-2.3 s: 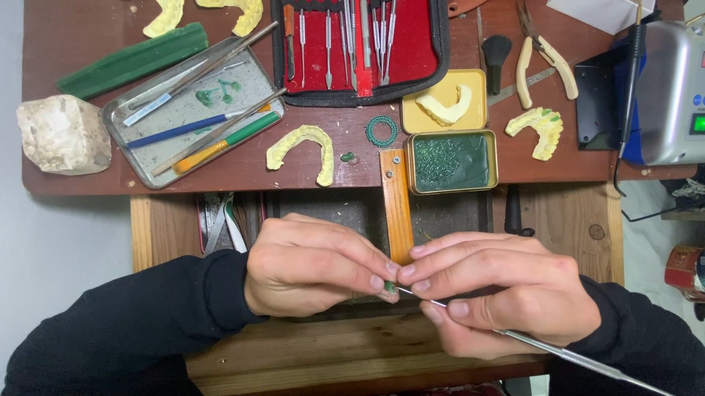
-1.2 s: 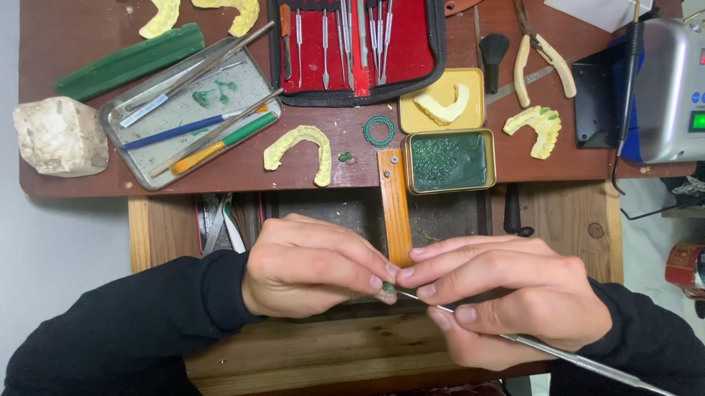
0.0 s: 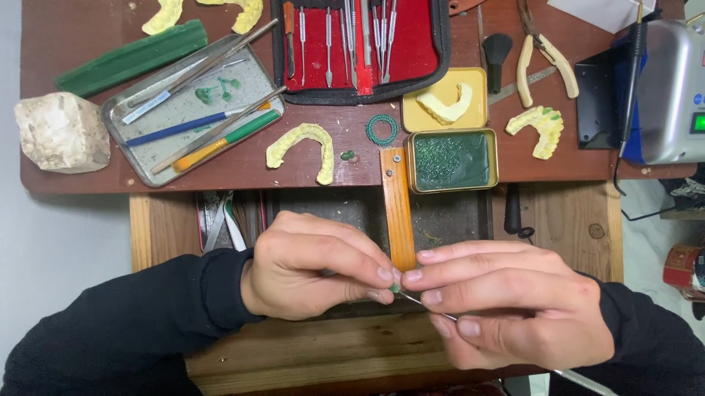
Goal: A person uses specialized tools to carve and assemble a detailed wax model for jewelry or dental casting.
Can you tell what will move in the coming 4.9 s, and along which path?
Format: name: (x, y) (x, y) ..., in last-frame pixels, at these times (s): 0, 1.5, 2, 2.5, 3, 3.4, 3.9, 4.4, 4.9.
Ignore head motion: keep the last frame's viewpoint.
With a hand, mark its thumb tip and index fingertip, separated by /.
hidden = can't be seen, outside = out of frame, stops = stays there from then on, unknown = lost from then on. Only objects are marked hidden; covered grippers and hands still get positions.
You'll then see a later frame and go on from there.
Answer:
double-ended steel wax carver: (523, 355) (527, 351) (529, 349) (535, 348) (536, 347) (537, 346) (545, 339) (545, 340) (542, 345)
right hand: (437, 321)/(432, 302) (437, 322)/(427, 301) (440, 320)/(455, 319) (440, 315)/(470, 320) (441, 316)/(470, 318) (437, 311)/(461, 318) (429, 307)/(462, 308) (426, 306)/(459, 311) (430, 311)/(446, 303)

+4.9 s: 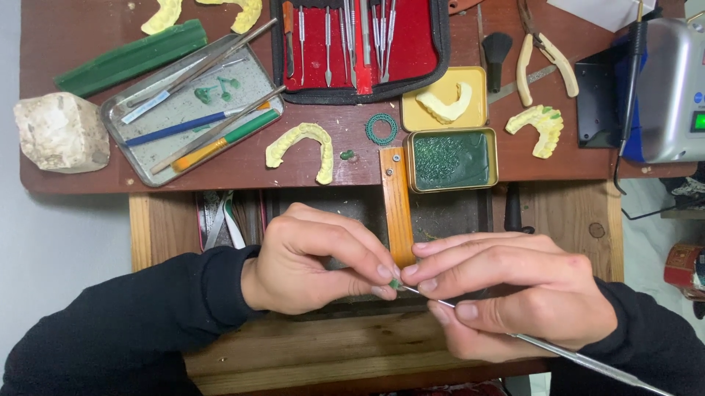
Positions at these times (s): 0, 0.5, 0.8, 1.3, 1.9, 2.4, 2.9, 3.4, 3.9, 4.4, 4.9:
double-ended steel wax carver: (542, 344) (534, 346) (534, 346) (533, 346) (533, 347) (531, 348) (530, 350) (535, 352) (535, 350) (523, 353) (541, 337)
right hand: (430, 310)/(446, 303) (449, 320)/(432, 291) (454, 322)/(432, 297) (429, 314)/(446, 311) (429, 314)/(446, 311) (425, 311)/(447, 314) (424, 311)/(443, 312) (425, 315)/(450, 322) (428, 313)/(446, 311) (425, 312)/(433, 311) (434, 310)/(469, 310)

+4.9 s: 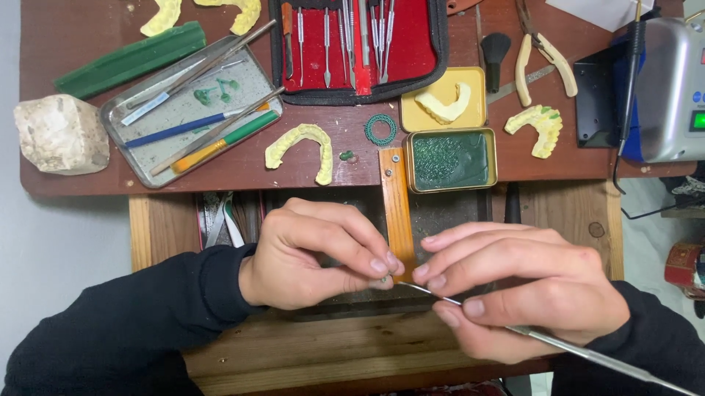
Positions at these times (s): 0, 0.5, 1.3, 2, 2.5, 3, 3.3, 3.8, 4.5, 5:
small green wax model: (386, 277) (385, 304) (391, 264) (386, 257) (389, 250) (393, 251) (390, 253) (393, 257) (388, 266) (389, 267)
double-ended steel wax carver: (540, 337) (551, 321) (576, 123) (563, 77) (521, 322) (544, 328) (538, 328) (503, 326) (549, 376) (547, 373)
black dusting brush: (493, 61) (493, 61) (493, 61) (534, 43) (445, 274) (450, 265) (441, 273) (433, 289) stops
left hand: (386, 288)/(383, 275) (383, 316)/(377, 306) (386, 269)/(382, 265) (385, 262)/(362, 263) (389, 251)/(363, 253) (393, 253)/(372, 255) (390, 257)/(382, 254) (391, 261)/(388, 256) (379, 263)/(381, 255) (381, 266)/(386, 258)
right hand: (433, 311)/(468, 310) (443, 303)/(480, 301) (510, 88)/(572, 104) (532, 57)/(581, 59) (445, 275)/(507, 287) (457, 278)/(525, 300) (444, 280)/(526, 297) (436, 293)/(486, 303) (452, 328)/(485, 328) (450, 333)/(513, 343)

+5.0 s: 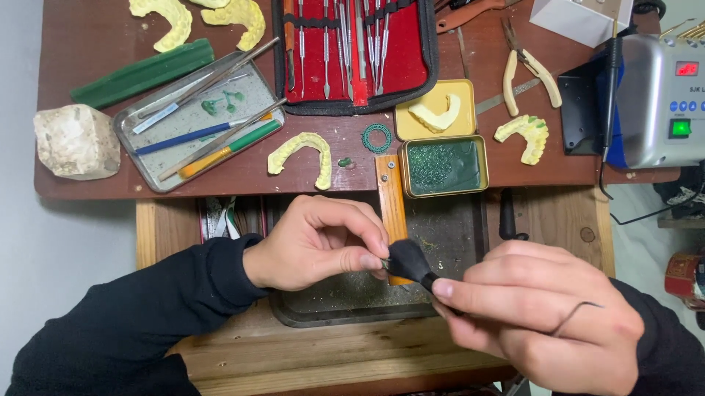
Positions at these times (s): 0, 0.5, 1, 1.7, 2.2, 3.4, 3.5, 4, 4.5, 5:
small green wax model: (384, 263) (377, 258) (378, 263) (373, 252) (369, 244) (370, 268) stops
double-ended steel wax carver: (531, 354) (587, 144) (546, 114) (562, 259) (501, 267) (475, 331) stops
black dusting brush: (425, 275) (536, 80) (507, 91) (491, 95) stops
left hand: (377, 262)/(382, 255) (368, 260)/(371, 252) (373, 267)/(373, 258) (371, 258)/(372, 246) (368, 259)/(359, 249) (368, 285)/(353, 268) (368, 285)/(353, 268) (367, 285)/(351, 271) (370, 290)/(354, 272) (371, 293)/(352, 275)
right hand: (442, 321)/(500, 328) (563, 96)/(609, 125) (516, 108)/(564, 110) (472, 255)/(482, 240) (426, 269)/(431, 258) (408, 292)/(412, 289) (409, 292)/(412, 291) (408, 293)/(407, 285) (410, 293)/(406, 284) (412, 298)/(404, 284)

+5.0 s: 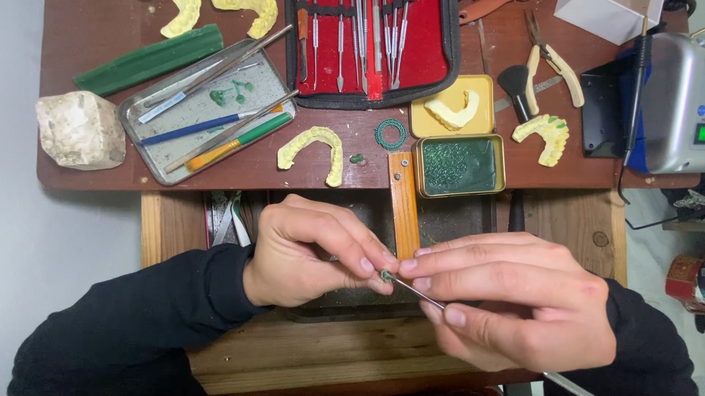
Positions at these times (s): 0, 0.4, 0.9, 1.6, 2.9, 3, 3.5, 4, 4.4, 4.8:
left hand: (386, 296)/(367, 277) (387, 297)/(369, 276) (387, 296)/(369, 278) (388, 299)/(374, 272) (385, 300)/(373, 283) (386, 299)/(374, 279) (385, 289)/(374, 268) (383, 275)/(385, 257) stops
right hand: (429, 302)/(422, 288) (427, 296)/(422, 288) (438, 316)/(423, 291) (437, 315)/(424, 297) (438, 317)/(424, 300) (432, 315)/(423, 296) (433, 311)/(422, 297) (431, 297)/(446, 302) (436, 294)/(456, 302) (433, 294)/(457, 305)

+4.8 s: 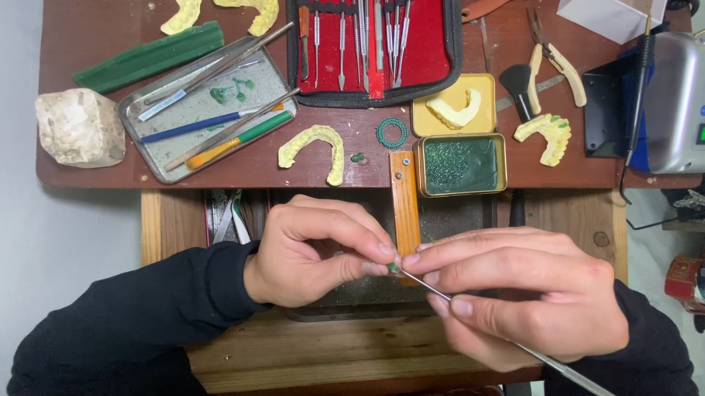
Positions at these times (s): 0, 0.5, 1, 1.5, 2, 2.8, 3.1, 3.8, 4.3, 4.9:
double-ended steel wax carver: (512, 341) (515, 341) (512, 336) (490, 336) (489, 338) (511, 338) (510, 338) (516, 343) (514, 346) (528, 339)
left hand: (383, 270)/(387, 254) (385, 267)/(389, 255) (380, 256)/(382, 248) (386, 282)/(382, 253) (389, 289)/(376, 264) (392, 285)/(354, 266) (392, 288)/(348, 266) (390, 283)/(351, 270) (394, 282)/(349, 270) (389, 289)/(370, 276)
right hand: (435, 295)/(460, 306) (433, 295)/(452, 311) (433, 296)/(462, 311) (424, 302)/(441, 307) (420, 303)/(439, 306) (428, 302)/(452, 311) (428, 297)/(457, 311) (436, 301)/(461, 317) (434, 302)/(460, 319) (429, 303)/(462, 316)

